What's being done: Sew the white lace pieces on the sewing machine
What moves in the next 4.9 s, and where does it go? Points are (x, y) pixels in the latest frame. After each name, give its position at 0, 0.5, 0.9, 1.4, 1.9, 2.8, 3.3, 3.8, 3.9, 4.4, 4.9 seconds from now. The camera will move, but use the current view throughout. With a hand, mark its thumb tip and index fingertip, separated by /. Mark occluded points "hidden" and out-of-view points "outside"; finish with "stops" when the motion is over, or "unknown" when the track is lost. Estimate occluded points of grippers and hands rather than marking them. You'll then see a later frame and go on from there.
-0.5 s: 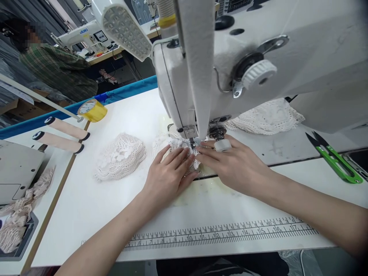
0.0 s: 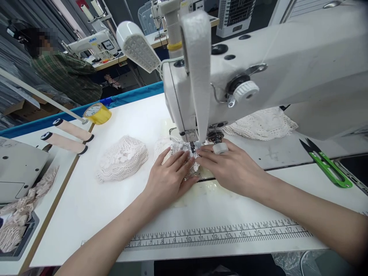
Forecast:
white lace piece: (179, 151) (176, 150) (189, 154) (189, 153) (178, 152) (176, 147) (178, 148) (176, 144) (175, 142) (169, 141) (168, 209)
left hand: (197, 175)/(196, 159) (190, 169)/(194, 161) (192, 154)/(192, 152) (190, 156)/(192, 158) (191, 175)/(198, 164) (191, 167)/(197, 158) (193, 173)/(198, 163) (193, 166)/(195, 155) (192, 165)/(195, 153) (176, 156)/(179, 150) (142, 208)/(145, 206)
right hand: (214, 160)/(197, 159) (201, 157)/(199, 161) (200, 151)/(200, 151) (199, 153)/(199, 154) (206, 163)/(200, 167) (207, 157)/(199, 158) (211, 157)/(199, 162) (209, 154)/(197, 155) (209, 155)/(197, 154) (211, 154)/(202, 152) (153, 204)/(166, 210)

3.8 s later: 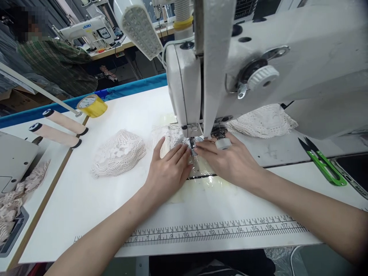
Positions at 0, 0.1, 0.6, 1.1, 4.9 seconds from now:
white lace piece: (174, 140) (173, 137) (167, 136) (165, 205) (118, 152)
left hand: (191, 162)/(194, 150) (191, 161)/(194, 148) (174, 151)/(178, 145) (139, 204)/(142, 202) unknown
right hand: (208, 150)/(196, 150) (208, 151)/(196, 149) (210, 149)/(201, 148) (151, 201)/(164, 206) (270, 129)/(261, 123)

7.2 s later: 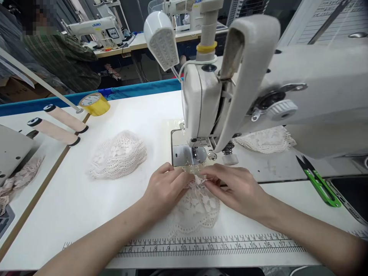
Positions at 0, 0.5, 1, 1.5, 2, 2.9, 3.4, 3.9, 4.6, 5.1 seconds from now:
white lace piece: (194, 205) (192, 210) (196, 214) (200, 235) (197, 198) (199, 190) (204, 191) (200, 186) (201, 183) (201, 177)
left hand: (189, 176)/(193, 180) (189, 179)/(195, 182) (189, 187)/(201, 188) (188, 213)/(201, 222) (194, 178)/(193, 167) (204, 189)/(201, 170) (209, 200)/(202, 176) (203, 187)/(200, 166) (203, 183)/(200, 164) (202, 178)/(198, 160)
right hand: (208, 179)/(201, 177) (207, 184)/(201, 187) (213, 199)/(207, 209) (220, 239)/(216, 248) (199, 165)/(198, 169) (206, 167)/(202, 163) (215, 158)/(220, 160) (208, 167)/(202, 159) (208, 165)/(203, 157) (210, 161)/(202, 151)

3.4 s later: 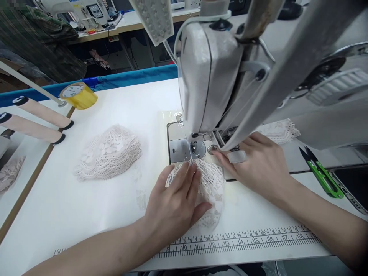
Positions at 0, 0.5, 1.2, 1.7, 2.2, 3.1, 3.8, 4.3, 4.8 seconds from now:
white lace piece: (204, 189) (200, 183) (201, 180) (201, 173) (195, 165) (197, 159) (193, 162) (193, 153) (195, 151)
left hand: (210, 199)/(202, 173) (203, 184)/(199, 162) (203, 181)/(199, 160) (202, 175)/(197, 156) (184, 195)/(185, 198) (196, 170)/(176, 181) (190, 179)/(201, 169) (186, 166)/(197, 157) (191, 152)/(194, 160)
right hand: (216, 152)/(220, 154) (208, 163)/(201, 154) (208, 160)/(202, 151) (209, 156)/(200, 145) (215, 179)/(218, 185) (210, 160)/(206, 163) (213, 172)/(203, 175) (210, 159)/(201, 159) (200, 158)/(198, 153)

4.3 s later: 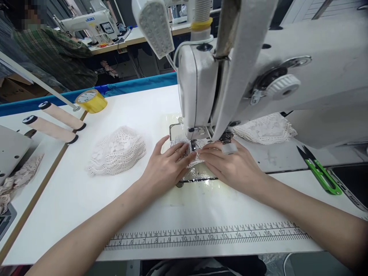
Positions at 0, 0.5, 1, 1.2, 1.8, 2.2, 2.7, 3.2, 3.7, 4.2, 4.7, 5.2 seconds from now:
white lace piece: (193, 150) (194, 149) (192, 150) (190, 149) (190, 149) (185, 142) (186, 142) (185, 140) (182, 137) (182, 137) (186, 146) (198, 174)
left hand: (187, 163)/(196, 154) (190, 149)/(194, 158) (192, 159)/(189, 172) (192, 161)/(193, 167) (190, 172)/(197, 164) (190, 162)/(197, 155) (193, 169)/(197, 160) (192, 166)/(196, 155) (193, 163)/(196, 152) (194, 164)/(196, 151) (187, 159)/(183, 149) (192, 166)/(197, 157)
right hand: (208, 156)/(200, 156) (199, 156)/(198, 151) (202, 157)/(199, 154) (209, 155)/(199, 155) (206, 162)/(201, 165) (209, 154)/(199, 156) (202, 162)/(198, 158) (203, 157)/(198, 154) (201, 156)/(201, 153) (201, 156)/(202, 154) (216, 153)/(203, 153) (214, 160)/(199, 156)

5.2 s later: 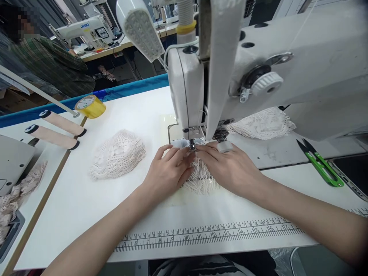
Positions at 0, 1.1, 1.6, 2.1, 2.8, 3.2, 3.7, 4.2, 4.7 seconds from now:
white lace piece: (198, 172) (197, 164) (200, 165) (199, 165) (196, 159) (195, 156) (191, 150) (190, 147) (184, 140)
left hand: (192, 165)/(196, 156) (201, 184)/(198, 168) (194, 177)/(197, 160) (189, 173)/(196, 161) (189, 172)/(197, 162) (189, 168)/(197, 160) (190, 165)/(196, 157) (193, 168)/(194, 159) (193, 160)/(192, 147)
right hand: (214, 158)/(199, 155) (208, 160)/(201, 159) (213, 164)/(201, 166) (216, 168)/(200, 168) (207, 167)/(199, 167) (206, 163)/(199, 164) (207, 160)/(198, 161) (201, 166)/(196, 161) (199, 159)/(196, 151)

